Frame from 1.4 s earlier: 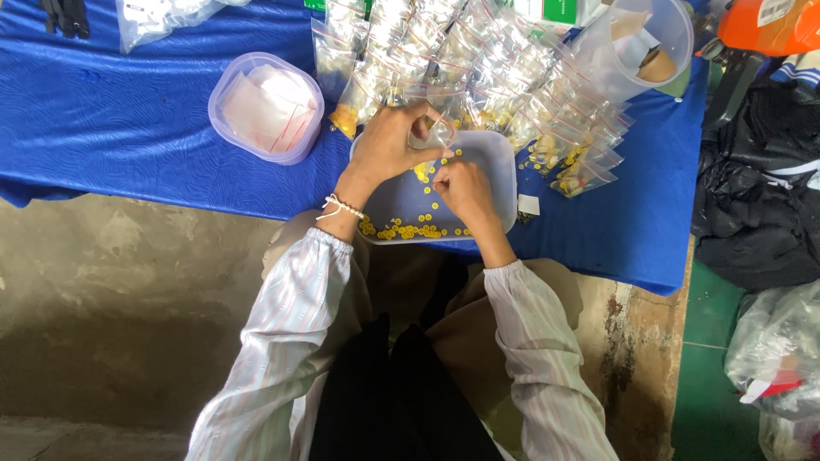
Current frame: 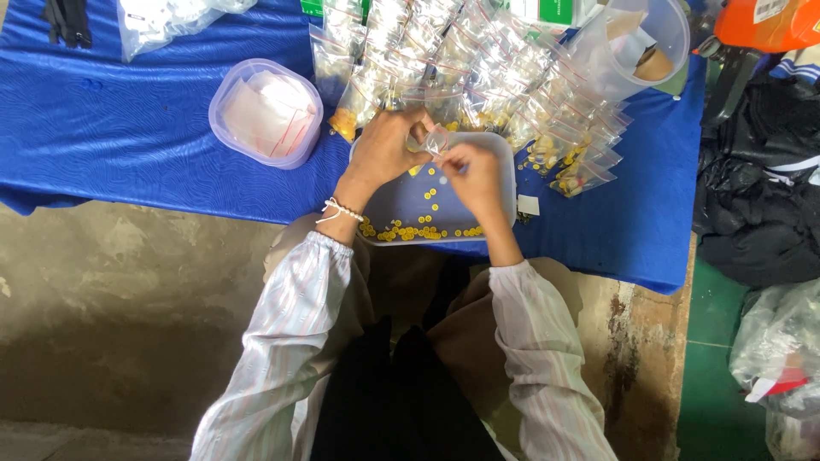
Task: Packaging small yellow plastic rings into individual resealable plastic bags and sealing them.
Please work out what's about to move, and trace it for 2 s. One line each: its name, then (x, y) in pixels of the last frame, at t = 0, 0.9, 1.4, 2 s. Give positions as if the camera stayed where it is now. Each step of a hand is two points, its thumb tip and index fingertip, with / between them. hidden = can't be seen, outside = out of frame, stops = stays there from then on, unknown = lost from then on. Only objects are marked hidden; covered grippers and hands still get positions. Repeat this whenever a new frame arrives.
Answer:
small yellow plastic ring: (433, 191) (433, 192) (436, 193) (437, 146)
right hand: (442, 165)/(440, 160) (437, 195)/(433, 191) (438, 192)/(437, 190) (439, 144)/(437, 144)

